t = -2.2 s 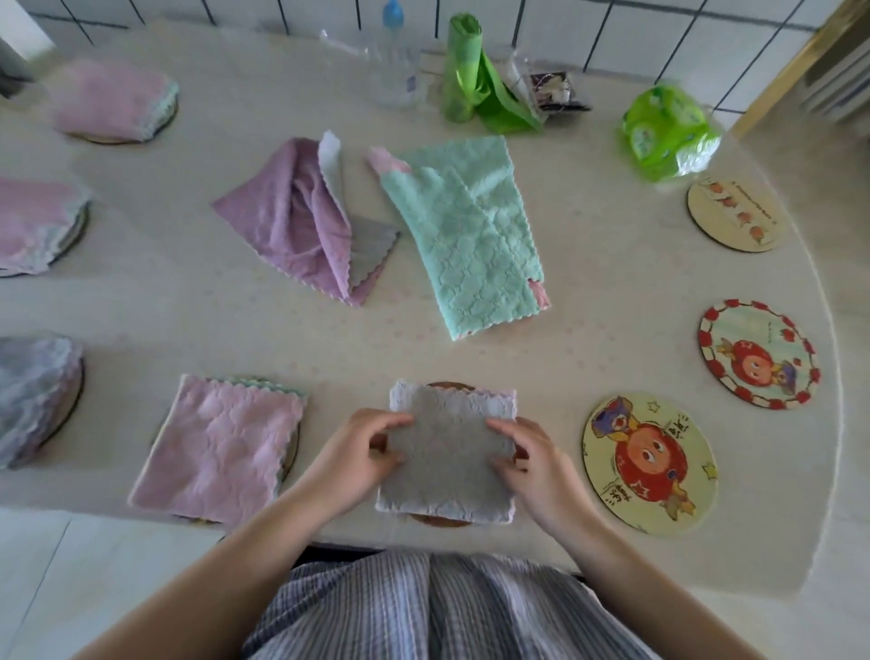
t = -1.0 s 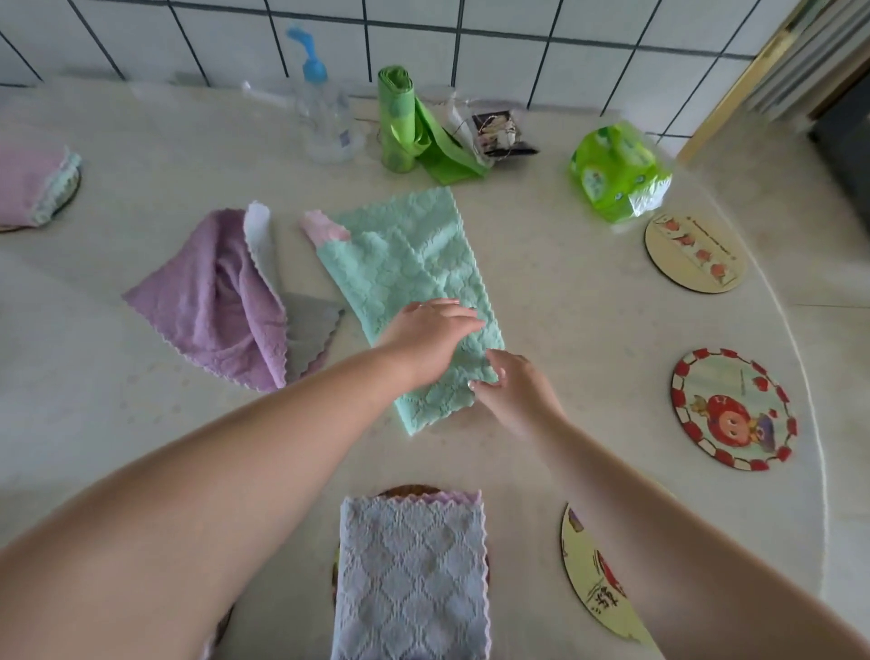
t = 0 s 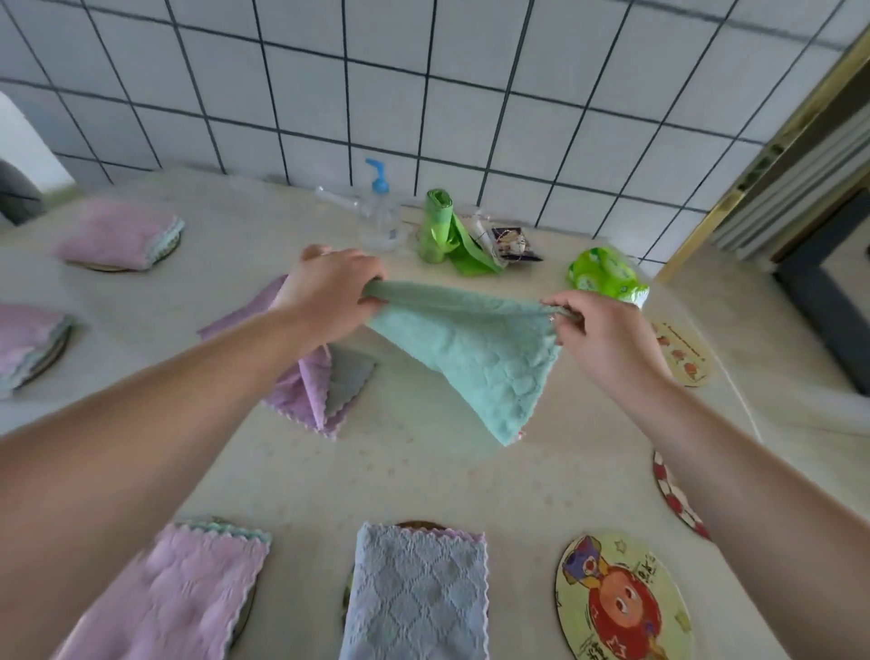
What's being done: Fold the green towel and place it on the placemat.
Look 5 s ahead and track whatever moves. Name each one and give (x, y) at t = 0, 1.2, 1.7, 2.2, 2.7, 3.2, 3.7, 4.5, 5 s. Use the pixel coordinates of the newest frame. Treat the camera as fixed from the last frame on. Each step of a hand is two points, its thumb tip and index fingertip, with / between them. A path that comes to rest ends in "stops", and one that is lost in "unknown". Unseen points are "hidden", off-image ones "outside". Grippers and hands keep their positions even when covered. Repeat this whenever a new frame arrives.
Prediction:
green towel with pink back: (476, 347) (650, 297) (662, 541) (657, 608) (623, 569) (615, 558) (637, 556) (628, 565) (613, 559)
left hand: (380, 295)/(378, 286) (542, 248)/(528, 272) (531, 526)/(524, 554) (526, 598)/(533, 614) (504, 520)/(505, 537) (498, 504)/(492, 518) (624, 601)/(620, 601) (646, 632)/(639, 604) (622, 606)/(624, 594)
right hand: (557, 316)/(544, 301) (822, 274)/(811, 260) (760, 526)/(764, 548) (735, 576)/(728, 583) (693, 499)/(686, 504) (681, 486)/(678, 490) (630, 602)/(624, 593) (637, 515)/(621, 507) (599, 506)/(591, 491)

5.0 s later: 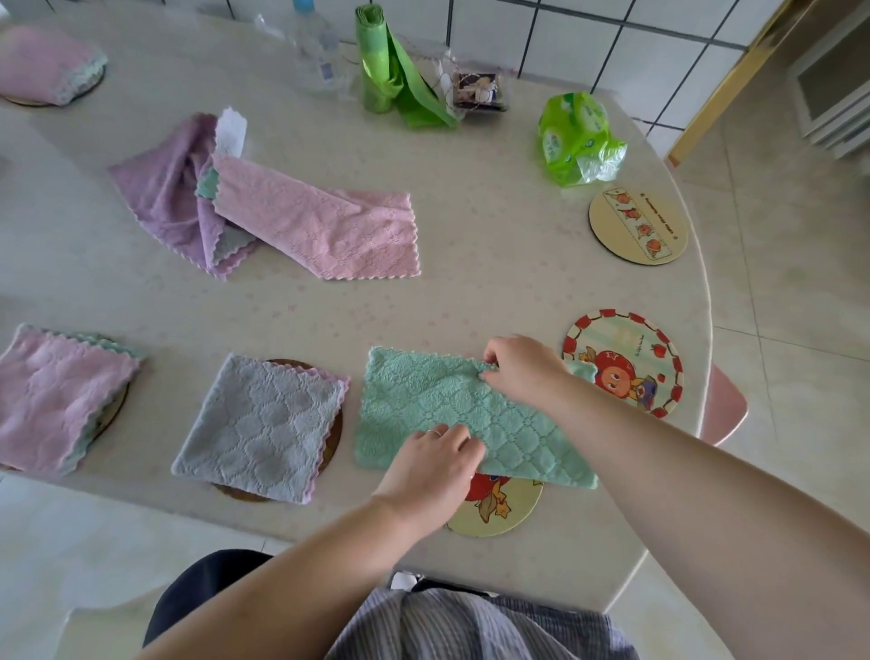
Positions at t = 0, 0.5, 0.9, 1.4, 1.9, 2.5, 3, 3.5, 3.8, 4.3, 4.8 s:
green towel with pink back: (469, 412) (486, 439) (471, 438) (468, 450) (474, 403) (473, 380) (474, 377) (473, 376) (474, 377) (482, 381) (480, 457)
left hand: (467, 454)/(478, 446) (420, 416)/(431, 421) (431, 432)/(434, 378) (409, 470)/(431, 458) (415, 438)/(422, 451) (432, 380)/(417, 350) (438, 399)/(436, 354) (474, 389)/(474, 344) (449, 374)/(441, 327) (434, 389)/(448, 357) (433, 465)/(444, 424)
right hand: (483, 369)/(485, 357) (517, 396)/(521, 373) (511, 444)/(509, 387) (522, 478)/(497, 460) (525, 461)/(508, 447) (512, 384)/(517, 388) (504, 401)/(517, 347) (484, 386)/(491, 343) (512, 378)/(527, 335) (518, 403)/(521, 360) (513, 486)/(520, 442)

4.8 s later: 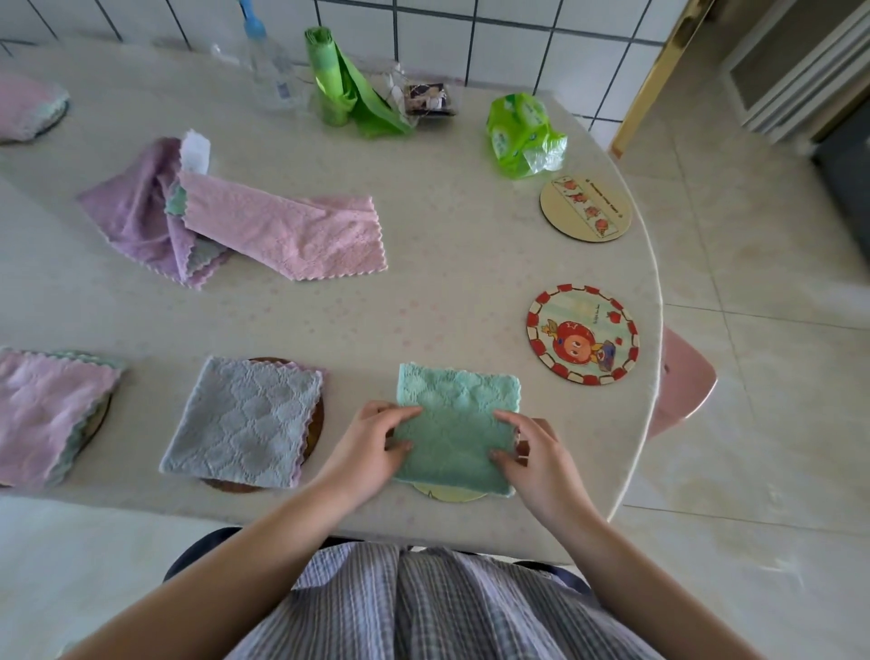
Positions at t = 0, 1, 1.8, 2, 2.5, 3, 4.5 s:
green towel with pink back: (285, 231) (285, 231) (275, 214) (261, 209) (310, 186) (375, 239) (428, 272)
left hand: (413, 438)/(420, 400) (275, 316)/(279, 307) (286, 255)/(296, 236) (270, 232)/(278, 228) (162, 128)/(186, 110) (214, 167)/(225, 161) (340, 230)/(338, 246)
right hand: (489, 450)/(493, 410) (376, 322)/(376, 305) (332, 268)/(333, 249) (324, 245)/(321, 247) (349, 91)/(331, 79) (477, 164)/(465, 156) (500, 236)/(499, 240)

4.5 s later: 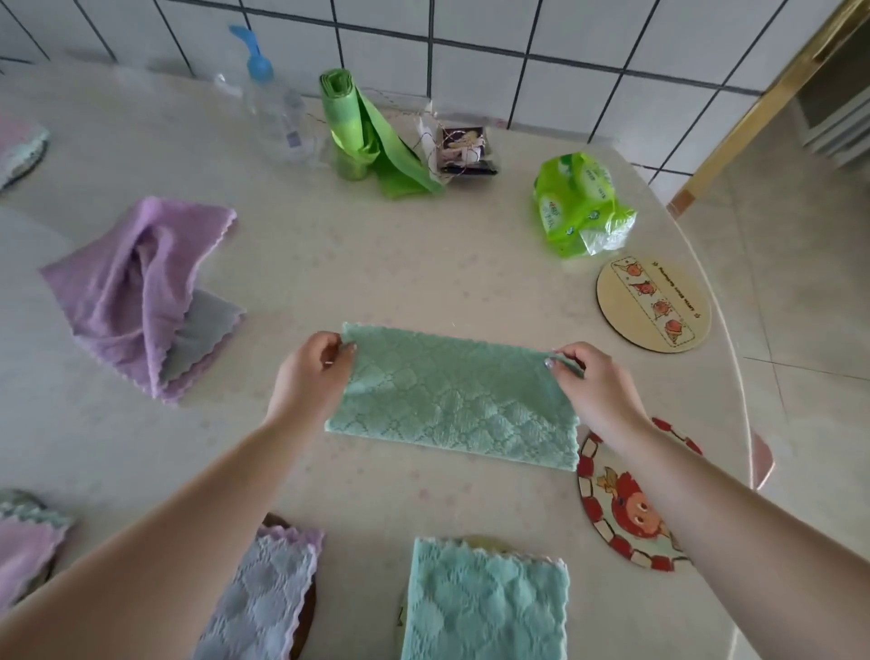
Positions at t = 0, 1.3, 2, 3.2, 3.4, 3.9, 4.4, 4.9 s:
green towel with pink back: (455, 395) (456, 392) (446, 396) (426, 422) (427, 416) stops
left hand: (350, 343)/(346, 361) (435, 425)/(437, 386) (387, 419)/(392, 415) (361, 445)/(374, 433) (366, 418)/(344, 368) (379, 414)/(390, 383) (386, 404)/(372, 364) (406, 429)/(398, 374)
right hand: (550, 357)/(547, 358) (486, 397)/(489, 362) (477, 353)/(488, 353) (484, 463)/(485, 481) (475, 441)/(488, 466) (456, 431)/(450, 386) (459, 421)/(462, 373) (443, 424)/(456, 367)

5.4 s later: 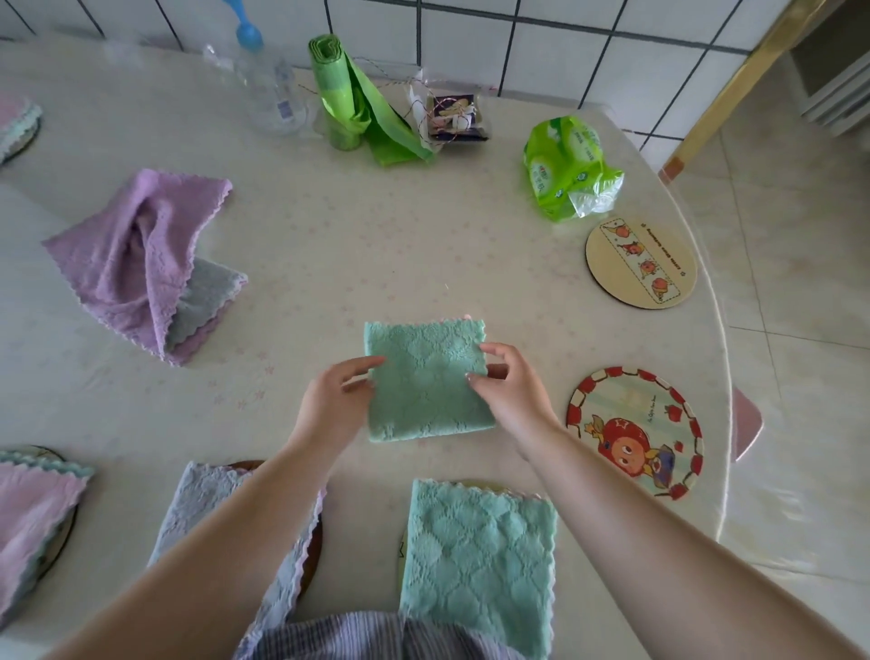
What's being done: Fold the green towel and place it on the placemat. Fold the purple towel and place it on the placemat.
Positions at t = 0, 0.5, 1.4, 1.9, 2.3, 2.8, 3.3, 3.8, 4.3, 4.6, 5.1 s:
green towel with pink back: (427, 380) (583, 424) (613, 430) (631, 419) stops
purple towel with gray back: (145, 261) (145, 261) (145, 261) (145, 261) (145, 261) (155, 247) (168, 290) (198, 269) (92, 88) (195, 243) (218, 360)
left hand: (367, 381)/(389, 357) (531, 420)/(566, 396) (604, 459)/(604, 393) (433, 408)/(440, 395) (161, 398)/(176, 385) (144, 328)/(183, 312) (116, 277)/(119, 270) outside outside outside (63, 354)/(27, 375)
right hand: (468, 367)/(477, 338) (637, 452)/(638, 427) (673, 474)/(660, 422) (530, 449)/(513, 426) (225, 409)/(226, 391) (137, 353)/(158, 358) (157, 301)/(147, 294) (153, 152)/(162, 156) outside (251, 279)/(228, 275) (286, 370)/(289, 384)

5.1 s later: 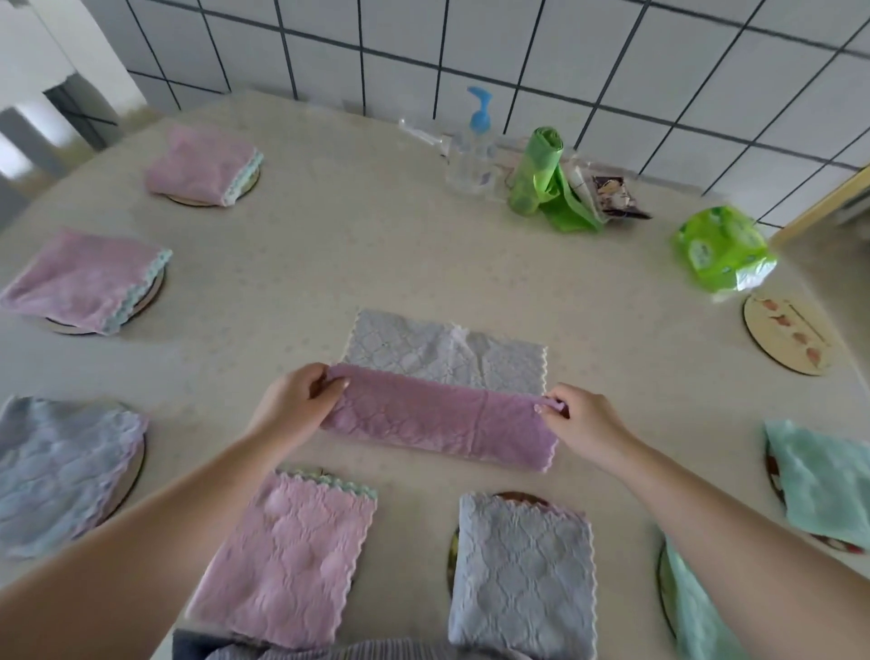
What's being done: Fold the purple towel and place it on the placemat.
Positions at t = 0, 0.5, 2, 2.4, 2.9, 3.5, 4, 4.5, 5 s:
purple towel with gray back: (442, 395) (440, 384) (437, 379) (435, 383) (425, 388) (433, 383) (430, 362) (430, 357) (427, 382)
left hand: (341, 381)/(323, 399) (360, 320)/(350, 333) (436, 412)/(444, 412) (387, 364)/(395, 362) (373, 385)/(387, 383) (379, 380)/(387, 379) (371, 384)/(378, 386) (387, 352)/(372, 337) (391, 387)/(389, 358)
right hand: (543, 409)/(561, 422) (540, 349)/(543, 362) (452, 338)/(438, 336) (474, 347)/(460, 348) (474, 401)/(465, 396) (479, 424)/(468, 406) (487, 392)/(477, 392) (481, 348)/(486, 339) (465, 383)/(460, 342)

